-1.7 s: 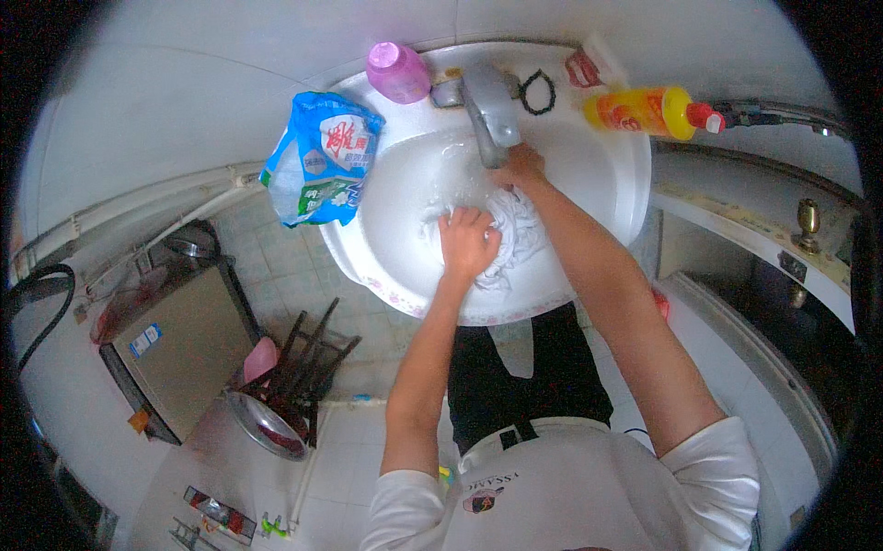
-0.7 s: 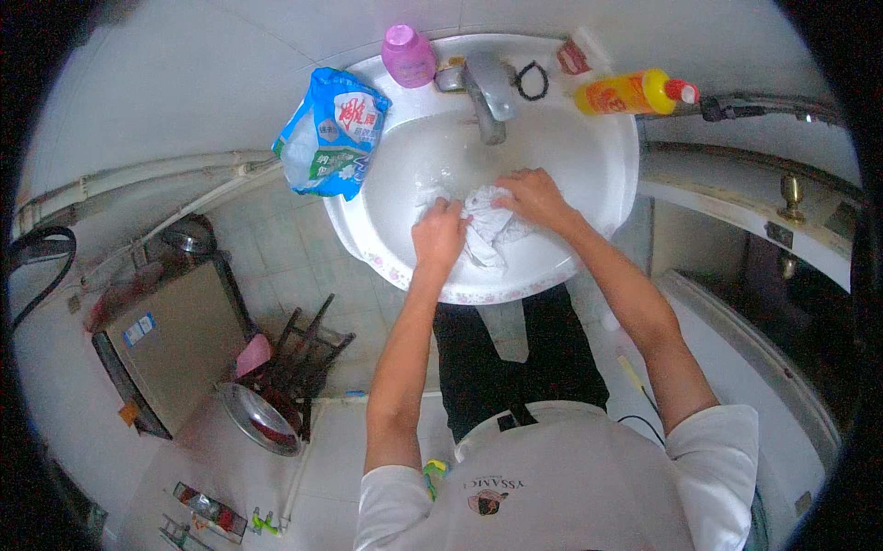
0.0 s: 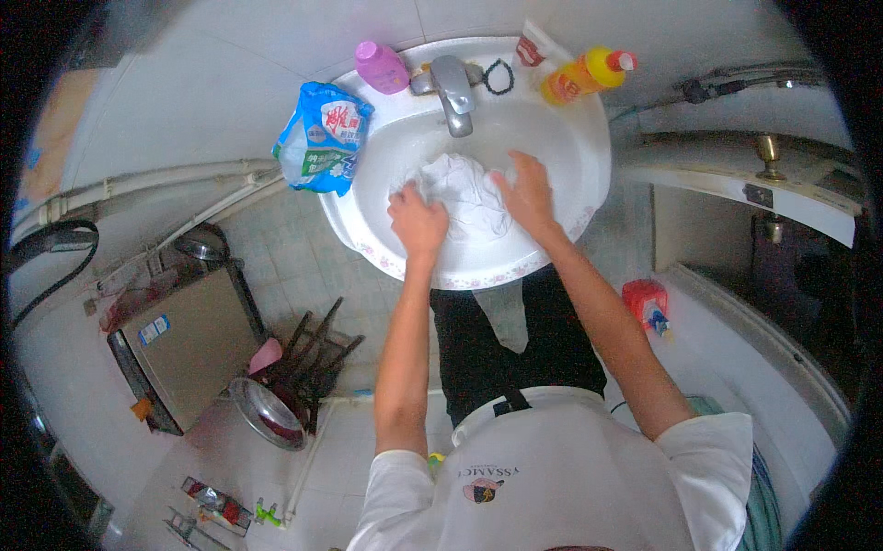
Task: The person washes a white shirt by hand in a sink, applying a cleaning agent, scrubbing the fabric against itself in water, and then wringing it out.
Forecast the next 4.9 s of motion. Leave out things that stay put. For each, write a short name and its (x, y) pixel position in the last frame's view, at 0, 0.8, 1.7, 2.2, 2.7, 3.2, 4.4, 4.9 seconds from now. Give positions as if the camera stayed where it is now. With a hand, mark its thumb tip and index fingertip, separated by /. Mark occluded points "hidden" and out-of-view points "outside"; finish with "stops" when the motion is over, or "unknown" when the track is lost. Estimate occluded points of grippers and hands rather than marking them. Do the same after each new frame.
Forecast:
white T-shirt: (462, 196) (466, 196) (469, 176) (481, 163) (470, 167) (467, 200) (470, 208) (494, 207)
left hand: (429, 196)/(406, 178) (438, 178)/(430, 167) (461, 172)/(435, 158) (464, 149)/(456, 149) (469, 168)/(448, 152) (447, 189)/(431, 177) (427, 160)/(446, 154) (445, 196)/(499, 190)
right hand: (497, 176)/(512, 156) (478, 184)/(490, 174) (486, 173)/(508, 153) (489, 143)/(486, 141) (472, 175)/(482, 158) (481, 195)/(494, 186) (466, 176)/(464, 164) (502, 181)/(495, 166)

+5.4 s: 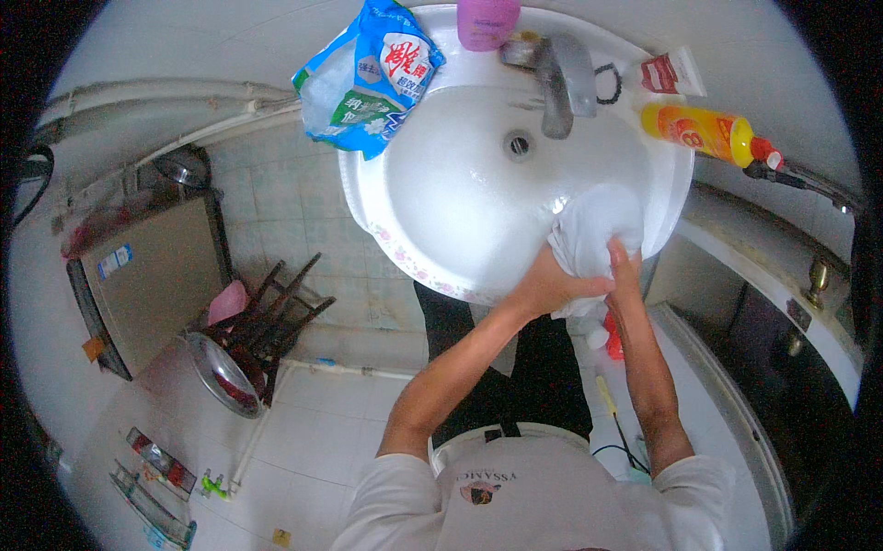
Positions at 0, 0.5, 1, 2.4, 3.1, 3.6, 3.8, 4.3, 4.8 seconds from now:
white T-shirt: (593, 241) (584, 242) (608, 252) (566, 210) (514, 269) (560, 283) (584, 294) (572, 255) (534, 247)
left hand: (610, 286)/(593, 217) (580, 260)/(606, 250) (550, 240)/(609, 231) (571, 243)/(536, 206) (530, 302)/(534, 279) (531, 273)/(583, 256) (550, 288)/(590, 274) (598, 284)/(591, 253) (541, 264)/(541, 256)
right hand: (605, 233)/(608, 215) (656, 211)/(574, 173) (675, 249)/(603, 173) (555, 182)/(561, 175) (542, 171)/(548, 169) (621, 231)/(541, 195) (635, 232)/(582, 213) (557, 233)/(556, 205) (536, 174)/(530, 186)

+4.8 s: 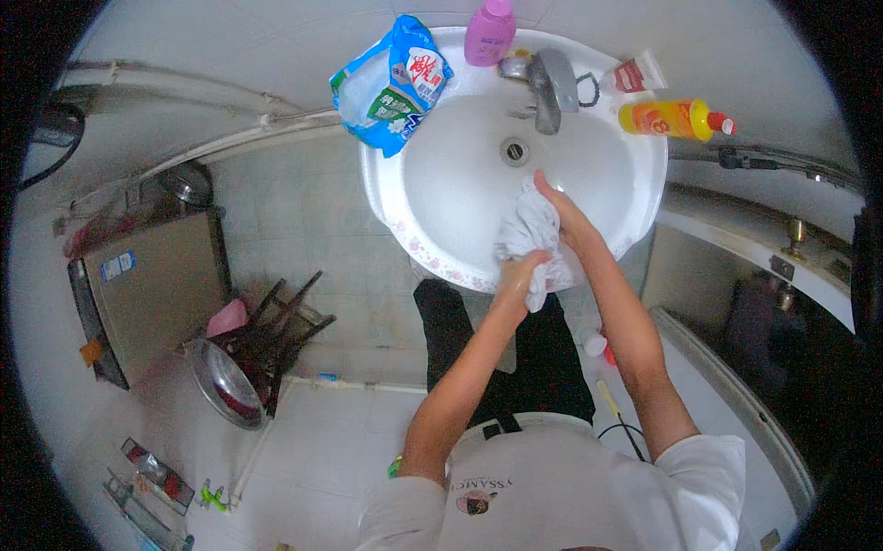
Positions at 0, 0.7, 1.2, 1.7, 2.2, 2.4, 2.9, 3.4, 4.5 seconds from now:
white T-shirt: (534, 241) (485, 257) (491, 258) (489, 264) (476, 263) (471, 274) (469, 288) (474, 301) (599, 248)
left hand: (542, 254)/(540, 250) (494, 290)/(504, 285) (497, 291)/(505, 285) (491, 284)/(508, 285) (482, 280)/(494, 274) (474, 285)/(488, 280) (471, 298)/(489, 295) (479, 305)/(494, 302) (589, 248)/(592, 251)
right hand: (533, 174)/(527, 188) (525, 151)/(539, 165) (521, 150)/(538, 164) (524, 154)/(535, 168) (562, 77)/(543, 105) (552, 65)/(541, 85) (541, 56)/(536, 68) (564, 84)/(536, 103) (631, 238)/(633, 227)

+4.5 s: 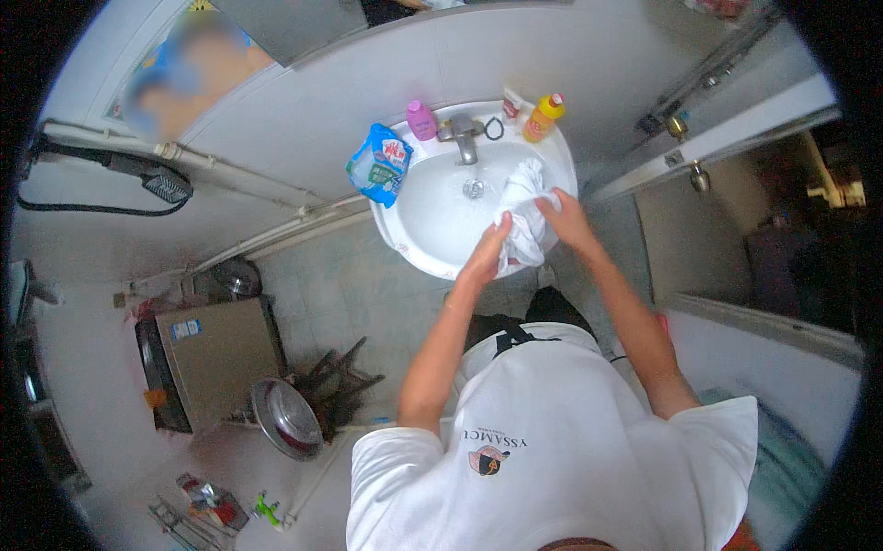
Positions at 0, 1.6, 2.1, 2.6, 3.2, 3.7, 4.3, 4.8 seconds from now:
white T-shirt: (523, 215) (690, 162) (757, 284) (774, 305) (786, 320) (748, 399) (739, 354) (764, 373)
left hand: (507, 212)/(523, 221) (490, 92)/(500, 102) (644, 68)/(615, 88) (712, 285)/(706, 278) (727, 364)/(717, 348) (792, 345)/(793, 349) (769, 316)/(772, 313) (664, 317)/(664, 278)

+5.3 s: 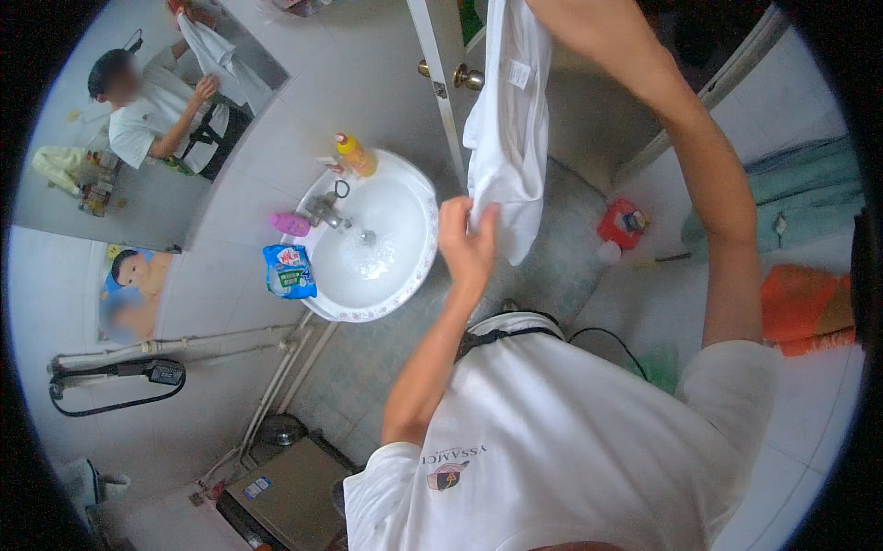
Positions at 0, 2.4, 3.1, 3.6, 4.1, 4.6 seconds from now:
white T-shirt: (508, 131) (244, 179) (260, 227) (237, 187) (249, 193) (251, 180)

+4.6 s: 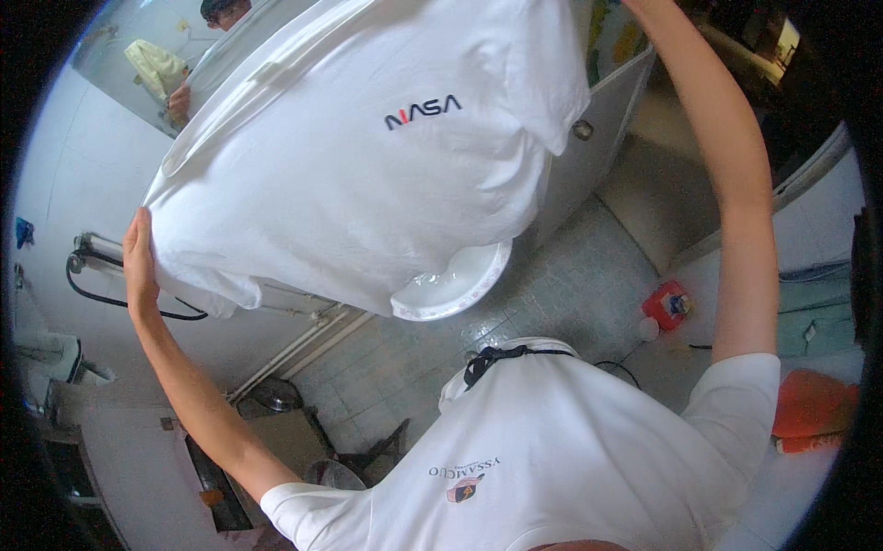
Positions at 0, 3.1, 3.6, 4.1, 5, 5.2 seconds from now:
white T-shirt: (379, 152) (547, 187) (506, 164) (463, 144) (440, 256) (433, 248)
left hand: (145, 210)/(161, 206) (459, 221)/(527, 218) (486, 304)/(489, 299) (436, 325)/(436, 325) (417, 261)/(421, 263) (388, 257)/(394, 257)

